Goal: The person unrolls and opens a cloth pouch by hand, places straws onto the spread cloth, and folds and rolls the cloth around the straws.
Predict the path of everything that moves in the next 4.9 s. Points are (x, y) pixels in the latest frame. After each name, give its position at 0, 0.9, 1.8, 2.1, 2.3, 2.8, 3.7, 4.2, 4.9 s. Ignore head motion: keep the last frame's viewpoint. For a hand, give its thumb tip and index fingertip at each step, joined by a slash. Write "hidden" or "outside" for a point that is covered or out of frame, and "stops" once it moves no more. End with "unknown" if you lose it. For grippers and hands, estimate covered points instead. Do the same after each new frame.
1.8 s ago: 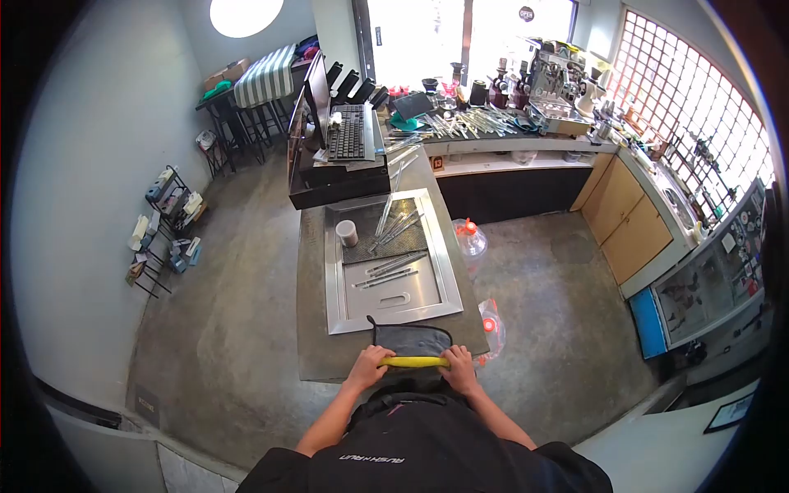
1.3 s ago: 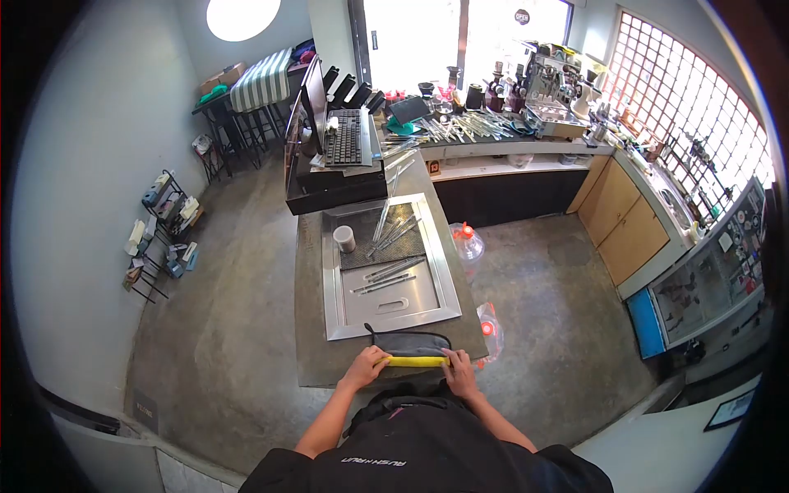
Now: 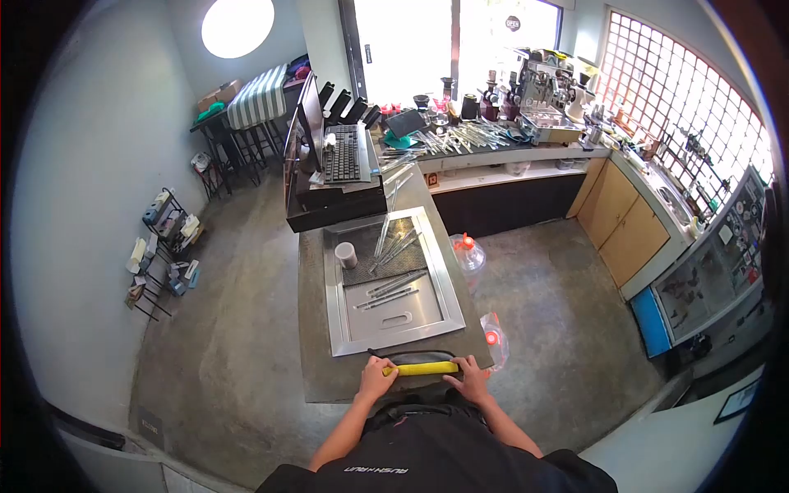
yellow and gray cloth: (423, 366) (437, 348) (602, 367) (657, 370) (675, 385) (682, 357) (646, 217) (640, 192) (665, 193)
left hand: (397, 370)/(392, 366) (427, 360)/(423, 354) (580, 378)/(577, 375) (636, 375)/(635, 375) (652, 388)/(651, 390) (669, 363)/(669, 361) (644, 218)/(647, 222) (640, 196)/(639, 199) (664, 192)/(664, 195)
right hand: (448, 373)/(455, 362) (457, 357)/(470, 349) (624, 345)/(608, 367) (685, 358)/(669, 366) (706, 375)/(692, 375) (700, 343)/(690, 347) (650, 212)/(649, 211) (645, 190)/(646, 192) (669, 193)/(668, 194)

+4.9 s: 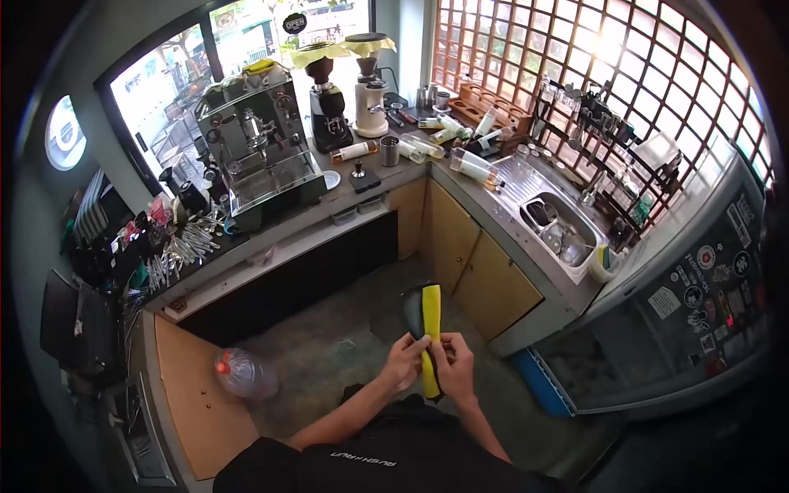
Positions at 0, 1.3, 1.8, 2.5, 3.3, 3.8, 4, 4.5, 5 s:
yellow and gray cloth: (427, 336) (372, 227) (397, 204) (464, 181) (427, 182) (389, 181) (389, 182) (424, 186) (457, 190)
left hand: (425, 335)/(428, 336) (352, 224)/(372, 222) (394, 210)/(395, 205) (466, 184)/(464, 185) (429, 193)/(430, 186) (390, 188)/(393, 183) (391, 187)/(393, 184) (424, 193)/(427, 186) (458, 197)/(458, 193)
right hand: (434, 342)/(437, 340) (380, 230)/(386, 238) (415, 219)/(417, 215) (489, 198)/(487, 198) (446, 197)/(450, 197) (398, 200)/(402, 202) (401, 203)/(402, 204) (436, 205)/(435, 207) (469, 214)/(472, 212)

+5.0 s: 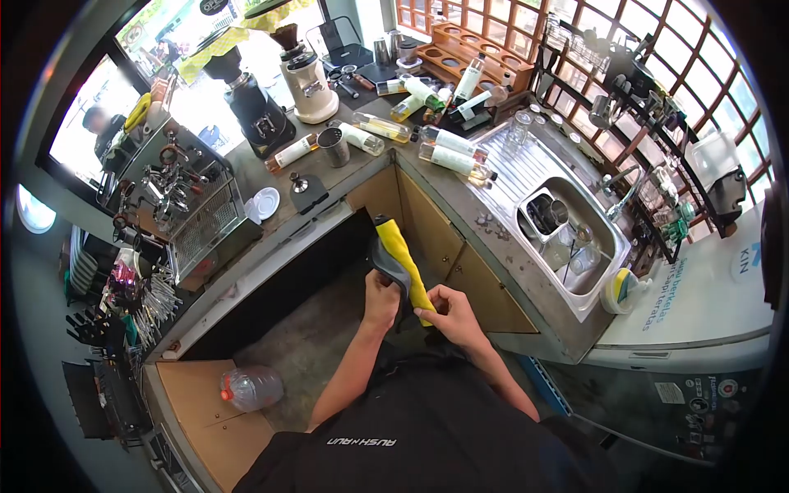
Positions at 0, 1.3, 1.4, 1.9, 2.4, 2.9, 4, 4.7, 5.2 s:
yellow and gray cloth: (399, 266) (471, 273) (473, 271) (475, 265) (457, 238) (435, 207) (392, 144) (378, 136) (357, 117)
left hand: (402, 276)/(403, 268) (480, 298)/(481, 286) (478, 296)/(480, 283) (476, 272)/(477, 261) (454, 246)/(452, 232) (436, 213)/(433, 207) (398, 133)/(402, 130) (380, 128)/(386, 123) (355, 103)/(360, 94)
right hand: (416, 311)/(423, 305) (477, 315)/(482, 308) (477, 312)/(481, 306) (484, 298)/(487, 298) (478, 261)/(482, 260) (446, 216)/(450, 220) (391, 143)/(395, 150) (374, 140)/(383, 149) (367, 128)/(375, 138)

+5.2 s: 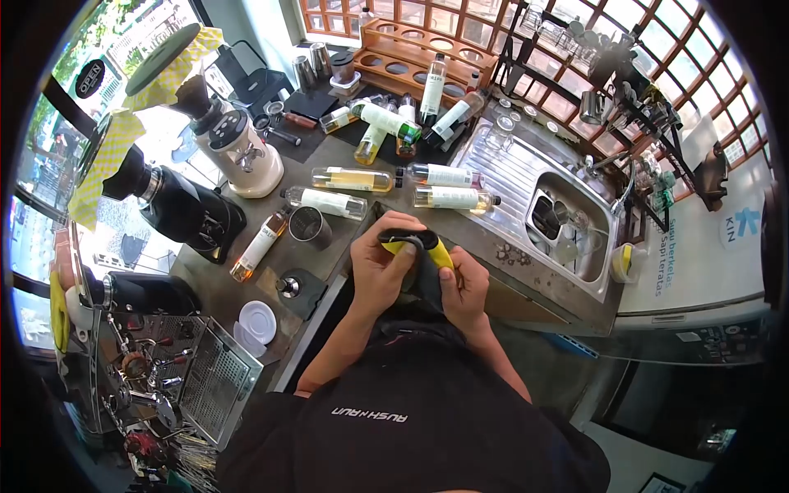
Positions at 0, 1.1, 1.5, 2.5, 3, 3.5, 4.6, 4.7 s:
yellow and gray cloth: (419, 256) (450, 261) (516, 265) (521, 286) (523, 282) (557, 255) (516, 258) (517, 257)
left hand: (421, 245)/(421, 226) (457, 266)/(453, 249) (516, 272)/(512, 248) (504, 309)/(503, 299) (535, 331)/(533, 303) (537, 308)/(536, 291) (493, 308)/(495, 314) (493, 305)/(494, 312)
right hand: (436, 265)/(444, 270) (455, 262)/(457, 244) (521, 253)/(529, 257) (531, 261)/(530, 275) (535, 248)/(531, 264) (581, 227)/(573, 236) (544, 228)/(536, 231) (546, 227)/(537, 233)

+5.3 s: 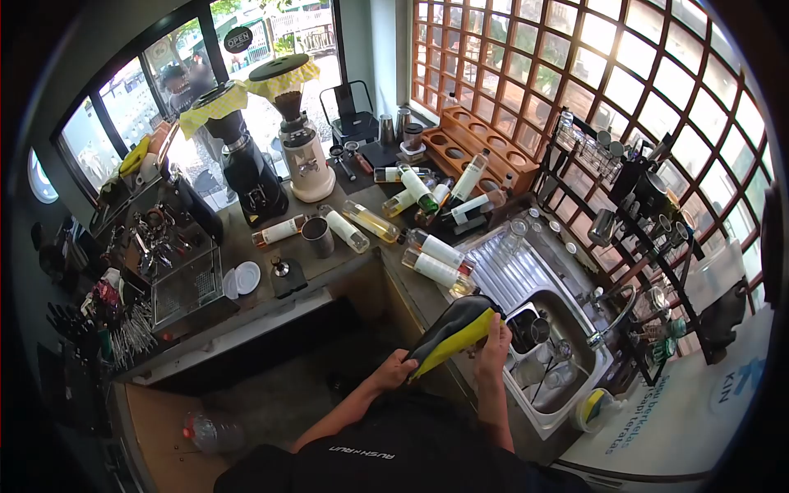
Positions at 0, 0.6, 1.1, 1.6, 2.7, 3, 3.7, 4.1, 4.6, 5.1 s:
yellow and gray cloth: (454, 333) (456, 354) (414, 408) (349, 465) (353, 462) (327, 465) (322, 465) (318, 461) (318, 460) (320, 451)
left hand: (418, 363)/(418, 376) (414, 375)/(431, 378) (376, 424)/(392, 416) (340, 489)/(354, 488) (339, 480)/(352, 486) (324, 490)/outside (320, 492)/outside (314, 487)/(324, 490) (322, 490)/(330, 487) (322, 480)/(335, 477)
right hand: (498, 314)/(483, 323) (494, 331)/(480, 338) (458, 386)/(439, 389) (368, 445)/(356, 444) (365, 459)/(353, 453) (338, 456)/(327, 451) (330, 453)/(320, 446) (332, 448)/(320, 441) (326, 440)/(312, 439) (329, 436)/(317, 434)

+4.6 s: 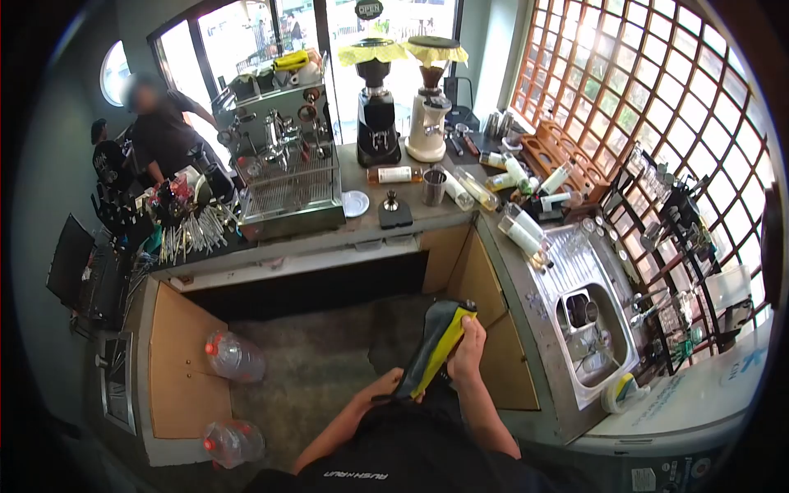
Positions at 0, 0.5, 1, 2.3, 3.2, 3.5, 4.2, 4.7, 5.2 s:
yellow and gray cloth: (438, 346) (442, 337) (479, 316) (406, 352) (260, 484) (231, 459) (172, 398) (164, 370) (163, 324)
left hand: (417, 391)/(423, 391) (424, 378)/(431, 380) (467, 359)/(471, 363) (424, 370)/(435, 369) outside/(307, 487) (271, 478)/(274, 469) (192, 420)/(199, 413) (189, 390)/(193, 385) (168, 342)/(175, 337)
right hand: (466, 315)/(452, 314) (469, 311)/(457, 309) (505, 284)/(495, 285) (391, 304)/(387, 312) (219, 456)/(231, 465) (204, 439)/(209, 448) (159, 384)/(165, 392) (149, 358)/(154, 364) (154, 317)/(159, 325)

